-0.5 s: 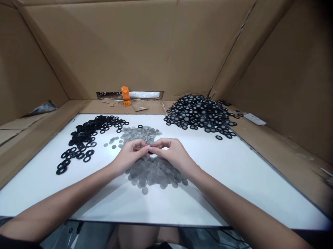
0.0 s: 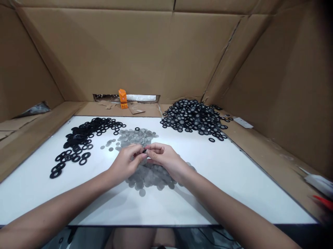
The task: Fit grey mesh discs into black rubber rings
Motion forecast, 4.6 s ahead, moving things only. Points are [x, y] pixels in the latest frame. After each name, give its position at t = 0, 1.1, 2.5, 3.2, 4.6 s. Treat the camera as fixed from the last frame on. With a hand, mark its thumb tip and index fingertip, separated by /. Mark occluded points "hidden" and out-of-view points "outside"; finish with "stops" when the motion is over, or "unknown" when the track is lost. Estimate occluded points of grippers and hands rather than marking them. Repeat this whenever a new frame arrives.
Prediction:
black rubber ring: [145, 150] [147, 156] [145, 158] [144, 157] [144, 155]
right hand: [145, 151]/[145, 152] [146, 158]/[153, 158] [146, 162]/[151, 160] [144, 159]/[150, 159] [142, 150]/[147, 154]

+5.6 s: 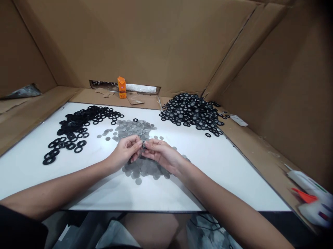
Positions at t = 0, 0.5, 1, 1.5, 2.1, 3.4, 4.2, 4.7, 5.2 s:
left hand: [144, 140]/[138, 149] [145, 141]/[137, 149] [146, 144]/[139, 150] [142, 139]/[136, 147] [145, 145]/[135, 154] [142, 143]/[134, 154] [144, 145]/[133, 155] [140, 140]/[133, 150] [139, 143]/[133, 153]
right hand: [144, 144]/[146, 145] [144, 144]/[145, 147] [145, 149]/[148, 150] [143, 144]/[146, 146] [145, 145]/[145, 148] [142, 145]/[144, 148] [140, 154]/[143, 154] [140, 144]/[141, 149] [141, 145]/[143, 149]

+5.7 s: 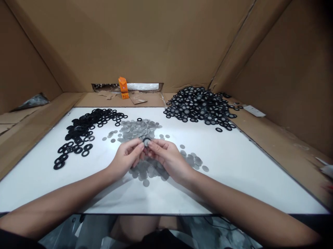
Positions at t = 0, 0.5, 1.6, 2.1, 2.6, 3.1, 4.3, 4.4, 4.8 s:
left hand: [144, 144]/[141, 156] [147, 143]/[140, 151] [145, 140]/[138, 151] stops
right hand: [147, 142]/[147, 149] [145, 144]/[147, 150] [142, 149]/[147, 155] [143, 143]/[143, 149] stops

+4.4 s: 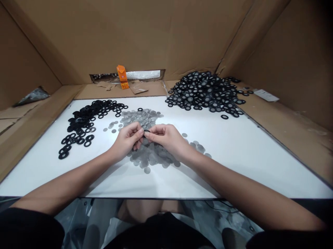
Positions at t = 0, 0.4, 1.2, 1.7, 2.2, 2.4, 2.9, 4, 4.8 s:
left hand: [146, 129]/[140, 136] [144, 128]/[139, 138] [147, 134]/[139, 141] [144, 134]/[137, 140] [146, 131]/[141, 141] [145, 133]/[139, 144] [146, 131]/[140, 143] [145, 135]/[136, 145] [145, 128]/[138, 138]
right hand: [144, 133]/[148, 139] [143, 131]/[147, 137] [144, 138]/[147, 143] [145, 137]/[145, 139] [144, 130]/[148, 138] [145, 131]/[147, 136] [145, 135]/[147, 138] [147, 140]/[147, 141] [144, 130]/[144, 134]

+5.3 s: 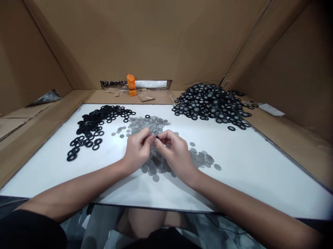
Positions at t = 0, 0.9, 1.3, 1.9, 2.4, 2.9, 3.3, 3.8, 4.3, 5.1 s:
left hand: [154, 134]/[146, 145] [158, 136]/[152, 143] [160, 137]/[154, 145] [162, 140]/[155, 146] [161, 143]/[154, 149] [164, 145]/[152, 147] [160, 141]/[152, 148] [153, 133]/[152, 147] [154, 135]/[151, 146] [136, 132]/[136, 135]
right hand: [155, 139]/[158, 143] [156, 138]/[157, 145] [159, 137]/[159, 147] [159, 136]/[160, 143] [158, 139]/[160, 145] [158, 138]/[161, 145] [159, 141]/[161, 148] [193, 107]/[189, 113] [173, 138]/[175, 138] [169, 146]/[175, 149]

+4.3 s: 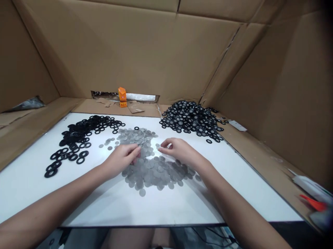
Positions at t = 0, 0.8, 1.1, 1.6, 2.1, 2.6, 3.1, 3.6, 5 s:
grey mesh disc: hidden [155, 159] [155, 155] [153, 153] [151, 150] [151, 148] [151, 150] [150, 153] [151, 148]
pile of empty black rubber rings: [77, 135] [77, 135] [77, 135] [77, 135] [79, 132] [82, 130] [82, 143] [89, 147] [89, 147]
left hand: [141, 147]/[137, 158] [124, 143]/[124, 146] [124, 138]/[122, 142] [87, 133]/[83, 127] [88, 112]/[91, 113] [99, 112]/[102, 118] [95, 117]/[99, 124] [130, 120]/[131, 117] [133, 123]/[132, 124]
right hand: [159, 149]/[161, 149] [155, 158]/[160, 160] [157, 152]/[157, 155] [154, 151]/[156, 155] [151, 148]/[154, 153] [150, 146]/[153, 153] [152, 149]/[154, 153] [150, 153]/[150, 156] [151, 148]/[150, 149]

